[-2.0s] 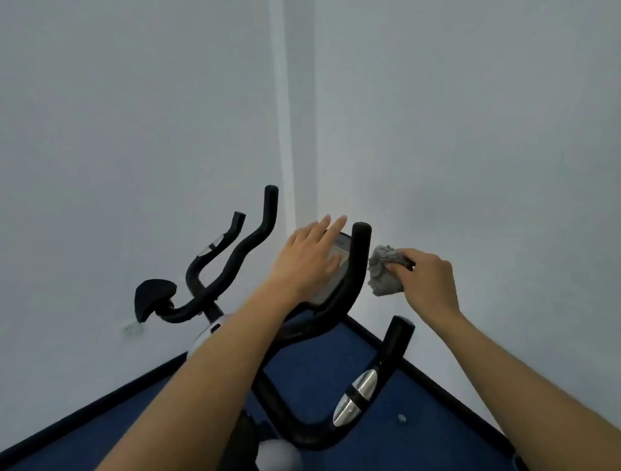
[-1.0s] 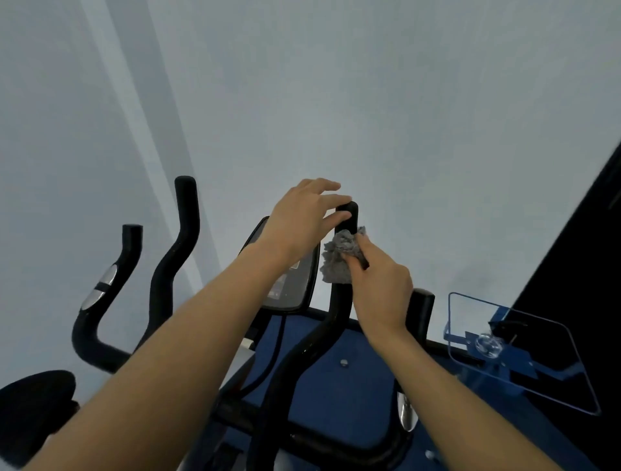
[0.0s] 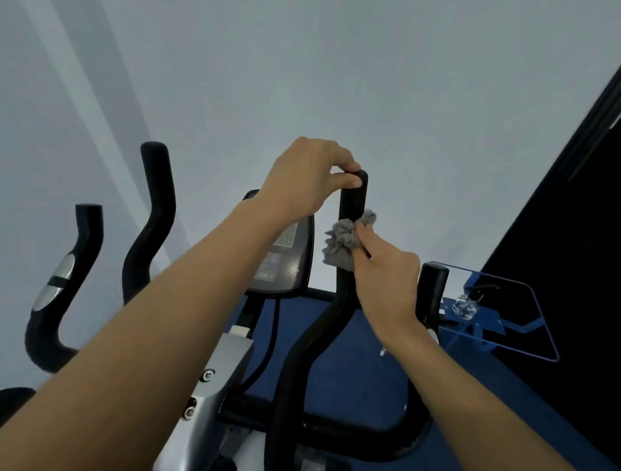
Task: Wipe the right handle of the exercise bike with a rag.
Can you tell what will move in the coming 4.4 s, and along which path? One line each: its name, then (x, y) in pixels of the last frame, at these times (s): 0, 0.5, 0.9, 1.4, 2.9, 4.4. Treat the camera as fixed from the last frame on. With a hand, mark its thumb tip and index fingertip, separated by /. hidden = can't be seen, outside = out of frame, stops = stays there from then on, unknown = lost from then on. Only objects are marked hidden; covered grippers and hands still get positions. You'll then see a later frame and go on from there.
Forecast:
crumpled gray rag: (343, 242) (352, 241) (342, 236) (345, 253) (359, 288) (337, 318)
left hand: (361, 174)/(357, 165) (360, 171)/(357, 163) (359, 173)/(357, 163) (360, 172)/(357, 163) (304, 274)/(294, 234) (260, 347)/(253, 320)
right hand: (360, 240)/(356, 216) (368, 224)/(368, 214) (353, 226)/(359, 207) (358, 247)/(352, 236) (365, 273)/(363, 260) (337, 325)/(331, 305)

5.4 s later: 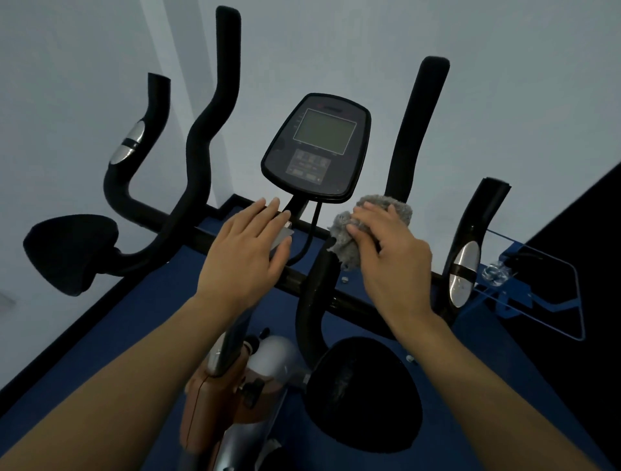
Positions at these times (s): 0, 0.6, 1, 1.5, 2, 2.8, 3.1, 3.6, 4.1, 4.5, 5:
crumpled gray rag: (359, 229) (378, 226) (346, 242) (348, 248) (332, 264) (318, 288) (311, 295) (293, 314) (287, 352) (351, 305) (345, 313)
left hand: (285, 238)/(282, 212) (284, 245)/(284, 217) (280, 247)/(280, 220) (277, 249)/(272, 223) (272, 257)/(266, 233) (250, 249)/(245, 221) (254, 251)/(248, 221) (258, 252)/(246, 221) (260, 252)/(246, 218) (272, 233)/(253, 201) (278, 235)/(255, 209)
right hand: (355, 227)/(353, 210) (385, 212)/(385, 188) (338, 245)/(335, 227) (351, 226)/(350, 201) (327, 273)/(319, 249) (304, 299)/(299, 268) (305, 302)/(294, 283) (289, 307)/(289, 277) (271, 352)/(262, 340) (350, 290)/(345, 266) (340, 306)/(336, 292)

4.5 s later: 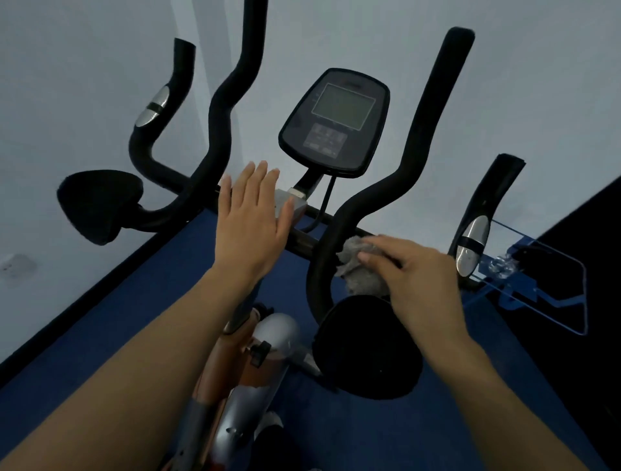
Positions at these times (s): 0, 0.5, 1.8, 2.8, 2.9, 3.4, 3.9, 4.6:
crumpled gray rag: (361, 266) (354, 276) (444, 267) (478, 264) (451, 264) (455, 252) (466, 216) (483, 172)
left hand: (288, 197)/(271, 168) (294, 200)/(272, 175) (296, 203)/(272, 182) stops
right hand: (361, 252)/(357, 229) (350, 270)/(346, 256) (460, 268)/(488, 234) (498, 259)/(527, 241) (462, 257)/(483, 234) (461, 252)/(477, 224) (473, 213)/(492, 190) (495, 154)/(493, 144)

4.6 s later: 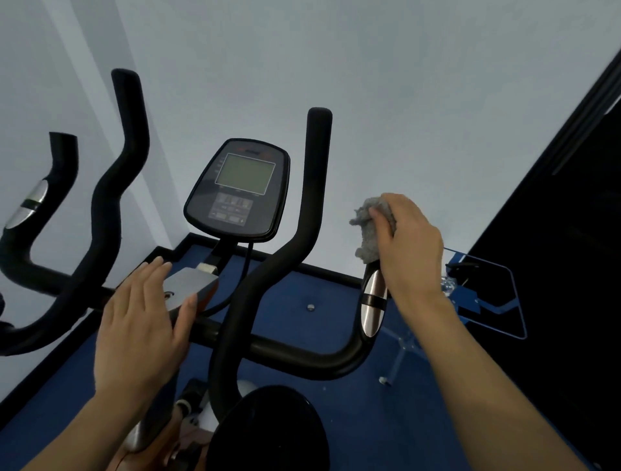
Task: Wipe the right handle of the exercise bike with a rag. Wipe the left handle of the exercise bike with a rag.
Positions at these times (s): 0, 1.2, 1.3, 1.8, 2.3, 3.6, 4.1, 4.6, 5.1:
crumpled gray rag: (372, 228) (196, 339) (189, 335) (215, 323) (283, 430) (286, 460) (258, 424) outside (205, 279)
left hand: (193, 294)/(164, 270) (130, 291)/(121, 267) (132, 291)/(122, 266) (149, 291)/(138, 270) (200, 328)/(167, 282) (200, 329)/(167, 282) (202, 329)/(169, 280) (202, 327)/(170, 280) (154, 288)/(129, 241)
right hand: (376, 212)/(374, 201) (195, 332)/(194, 318) (178, 322)/(192, 312) (215, 307)/(204, 276) (279, 412)/(279, 371) outside/(272, 437) (253, 446)/(251, 399) outside (208, 255)/(194, 238)

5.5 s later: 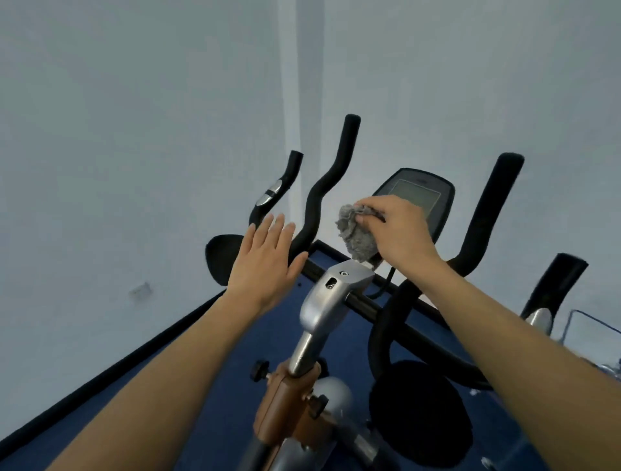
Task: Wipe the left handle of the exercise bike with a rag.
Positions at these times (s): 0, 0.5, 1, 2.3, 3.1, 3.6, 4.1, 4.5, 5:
crumpled gray rag: (357, 231) (69, 423) hidden (10, 216) (263, 180) (290, 177) (286, 167) (283, 174) (296, 176)
left hand: (303, 249)/(289, 216) outside unknown
right hand: (360, 214)/(352, 208) (49, 400)/(30, 396) unknown

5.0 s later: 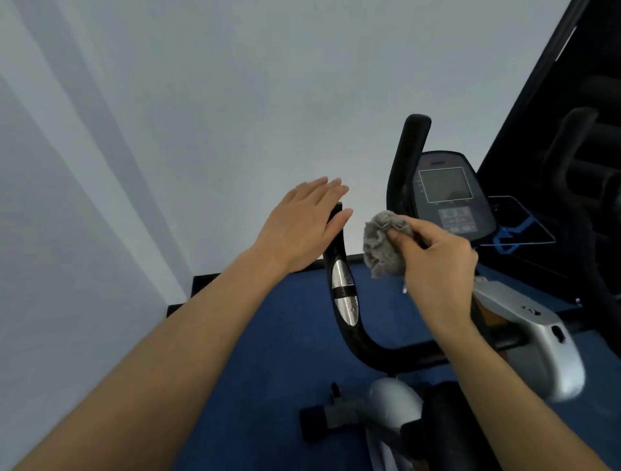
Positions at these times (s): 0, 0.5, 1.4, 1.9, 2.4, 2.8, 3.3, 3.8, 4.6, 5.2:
crumpled gray rag: (384, 244) (332, 282) (338, 313) (336, 311) (349, 351) (358, 357) (417, 345) (406, 355) (518, 325) (474, 346)
left hand: (346, 208)/(344, 183) (345, 202)/(344, 165) (348, 222)/(346, 179) (352, 224)/(347, 176) (361, 242)/(351, 196) (363, 244)/(350, 197) (388, 265)/(364, 219) (390, 271)/(366, 227) (410, 274)/(377, 229) (406, 275)/(374, 235)
right hand: (392, 226)/(392, 211) (338, 259)/(334, 259) (344, 293)/(341, 286) (353, 296)/(345, 288) (356, 330)/(355, 304) (357, 342)/(355, 327) (424, 336)/(412, 306) (409, 348)/(392, 338) (529, 306)/(522, 281) (478, 346)/(487, 319)

